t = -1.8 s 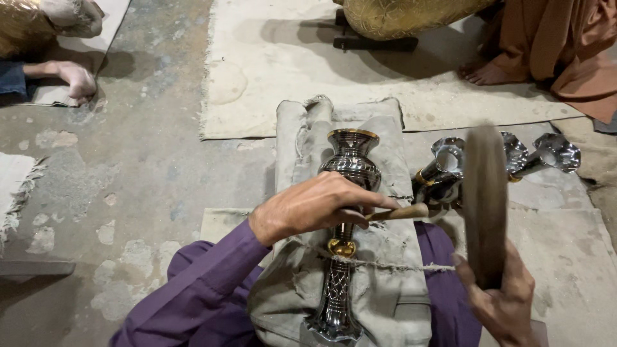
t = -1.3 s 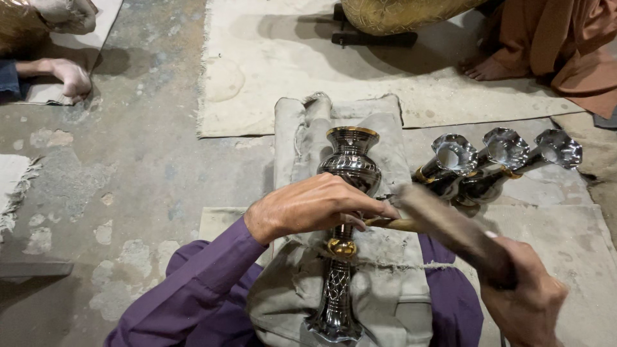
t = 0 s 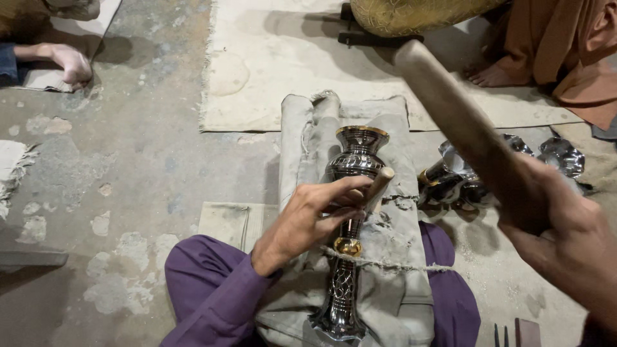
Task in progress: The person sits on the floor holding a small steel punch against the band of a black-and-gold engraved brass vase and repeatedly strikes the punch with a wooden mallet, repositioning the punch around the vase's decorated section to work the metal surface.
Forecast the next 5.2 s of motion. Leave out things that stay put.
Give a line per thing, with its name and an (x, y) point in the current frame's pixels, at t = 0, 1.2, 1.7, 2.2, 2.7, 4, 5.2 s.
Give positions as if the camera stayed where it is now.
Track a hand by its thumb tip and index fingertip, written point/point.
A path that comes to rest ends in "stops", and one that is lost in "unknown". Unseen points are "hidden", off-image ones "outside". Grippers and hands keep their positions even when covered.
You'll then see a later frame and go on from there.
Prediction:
wooden mallet stick: (472, 135) (387, 137) (417, 116) (406, 161) (422, 165) (505, 218) (380, 82)
small steel punch: (374, 191) (338, 184) (354, 188) (355, 191) (371, 190) (388, 219) (335, 279)
left hand: (358, 214)/(373, 179) (353, 208)/(337, 173) (356, 213)/(351, 171) (355, 213)/(356, 172) (353, 212)/(366, 172) (363, 235)/(391, 208) (353, 309)/(341, 275)
right hand: (505, 218)/(512, 158) (459, 172)/(435, 126) (486, 180)/(470, 119) (481, 195)/(455, 148) (488, 206)/(480, 162) (480, 253)/(503, 220) (364, 139)/(379, 103)

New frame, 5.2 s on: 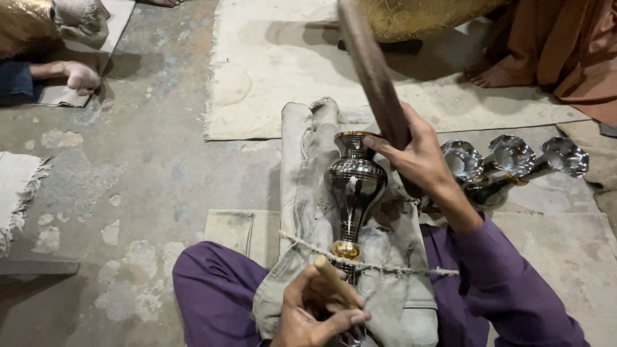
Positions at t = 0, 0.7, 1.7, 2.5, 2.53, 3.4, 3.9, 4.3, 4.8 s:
wooden mallet stick: (379, 87) (527, 227) (450, 226) (495, 158) (481, 163) (419, 160) (357, 123) (393, 149) (436, 158)
small steel punch: (339, 283) (378, 197) (388, 221) (384, 206) (383, 205) (341, 188) (340, 186) (357, 185) (377, 194)
left hand: (358, 314)/(345, 279) (363, 215)/(383, 187) (367, 230)/(401, 209) (359, 224)/(383, 193) (356, 222)/(383, 192) (355, 210)/(340, 176) (356, 210)/(339, 178) (360, 212)/(351, 174) (361, 221)/(376, 184)
right hand: (364, 144)/(378, 108) (425, 268)/(435, 259) (495, 274)/(511, 233) (503, 240)/(510, 184) (505, 238)/(505, 183) (490, 196)/(462, 152) (458, 164)/(428, 118) (468, 179)/(444, 127) (494, 215)/(491, 159)

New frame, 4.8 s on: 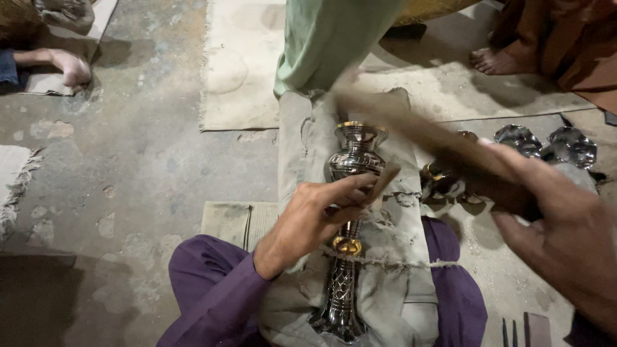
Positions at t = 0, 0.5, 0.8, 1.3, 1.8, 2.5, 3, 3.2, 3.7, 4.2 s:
wooden mallet stick: (439, 149) (509, 179) (473, 212) (434, 219) (464, 174) (466, 225) (497, 216) (479, 209) (501, 170) (414, 164)
small steel punch: (378, 187) (394, 205) (389, 214) (384, 222) (395, 195) (400, 217) (404, 215) (398, 209) (379, 190) (350, 189)
left hand: (362, 214)/(377, 176) (364, 225)/(392, 194) (361, 231)/(391, 203) (349, 223)/(377, 213) (366, 216)/(396, 185) (373, 211)/(401, 208) (367, 210)/(404, 202) (365, 215)/(397, 195) (358, 214)/(376, 183) (353, 209)/(346, 174)
right hand: (497, 208)/(496, 150) (483, 240)/(501, 191) (486, 249)/(499, 214) (480, 253)/(501, 220) (460, 239)/(474, 204) (444, 255)/(461, 232) (445, 253)/(465, 231) (454, 251)/(474, 218) (483, 228)/(500, 185) (478, 209)/(466, 165)

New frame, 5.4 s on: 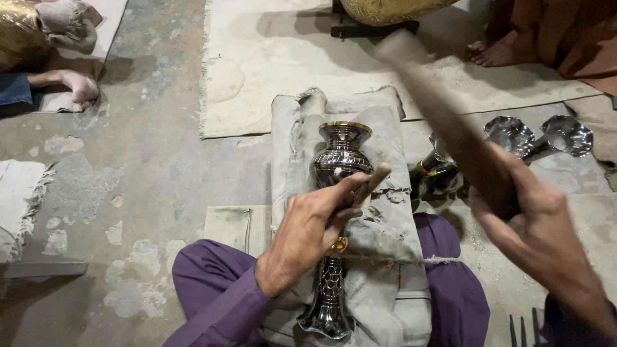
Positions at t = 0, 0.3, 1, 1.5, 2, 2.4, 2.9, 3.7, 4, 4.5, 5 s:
wooden mallet stick: (453, 130) (467, 154) (456, 195) (490, 228) (533, 244) (443, 150) (396, 69) (526, 211) (469, 181) (509, 202) (530, 232)
small steel punch: (369, 185) (376, 187) (387, 193) (397, 213) (395, 225) (331, 236) (327, 264) (359, 176) (386, 194) (395, 211) (398, 216)
left hand: (356, 211)/(365, 174) (354, 216)/(372, 176) (350, 208)/(384, 181) (361, 214)/(401, 199) (357, 215)/(400, 211) (348, 260)/(351, 229) (349, 286)/(337, 256) (353, 205)/(357, 157) (361, 214)/(389, 189) (365, 221)/(398, 198) (363, 219)/(396, 206)
right hand: (475, 201)/(481, 144) (490, 219)/(502, 163) (469, 245)/(482, 205) (455, 265)/(470, 241) (447, 266)/(463, 246) (427, 206)/(437, 175) (376, 129)/(382, 105) (417, 253)/(433, 241) (450, 250)/(468, 217) (512, 239)/(545, 214) (497, 245)/(511, 225)

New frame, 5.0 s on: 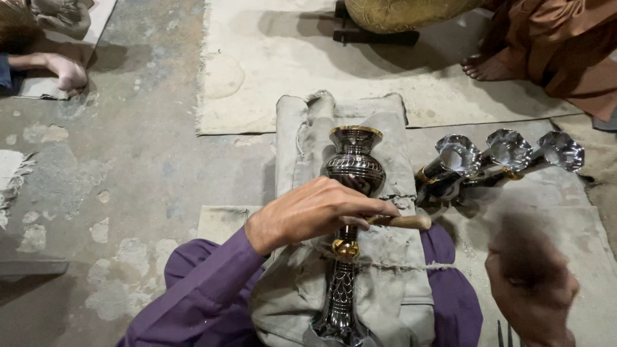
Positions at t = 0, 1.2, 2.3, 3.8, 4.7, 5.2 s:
wooden mallet stick: (523, 241) (468, 153) (337, 130) (440, 199) (519, 232) (509, 286)
small steel punch: (399, 222) (368, 189) (330, 188) (387, 207) (363, 212) (366, 177)
left hand: (364, 223)/(398, 211) (353, 214)/(366, 181) (347, 209)/(329, 181) (353, 226)/(388, 193) (339, 230)/(363, 203) (360, 212)/(370, 168)
right hand: (490, 252)/(506, 233) (519, 206)/(511, 141) (442, 151)/(412, 105) (477, 234)/(486, 207) (482, 255)/(496, 224) (401, 296)/(417, 285)

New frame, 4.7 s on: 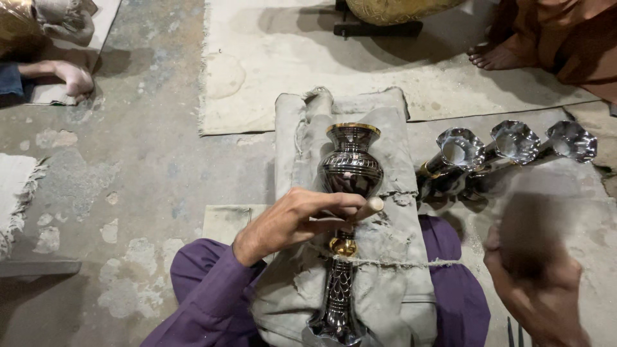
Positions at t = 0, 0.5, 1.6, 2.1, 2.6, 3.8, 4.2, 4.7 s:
wooden mallet stick: (528, 227) (518, 283) (486, 213) (502, 176) (406, 166) (402, 159) (458, 141) (432, 204)
small steel punch: (364, 209) (367, 174) (395, 208) (379, 194) (330, 190) (346, 185) (370, 189) (388, 206)
left hand: (341, 228)/(365, 200) (361, 210)/(371, 165) (357, 207)/(392, 198) (355, 216)/(375, 182) (345, 211)/(330, 176) (343, 208)/(344, 173) (354, 213)/(367, 176) (347, 222)/(385, 191)
right hand: (489, 251)/(504, 219) (407, 293)/(423, 282) (457, 259)/(471, 232) (476, 231)/(486, 196) (464, 206)/(454, 161) (466, 188)/(454, 143) (463, 210)/(470, 167) (453, 255)/(464, 215)

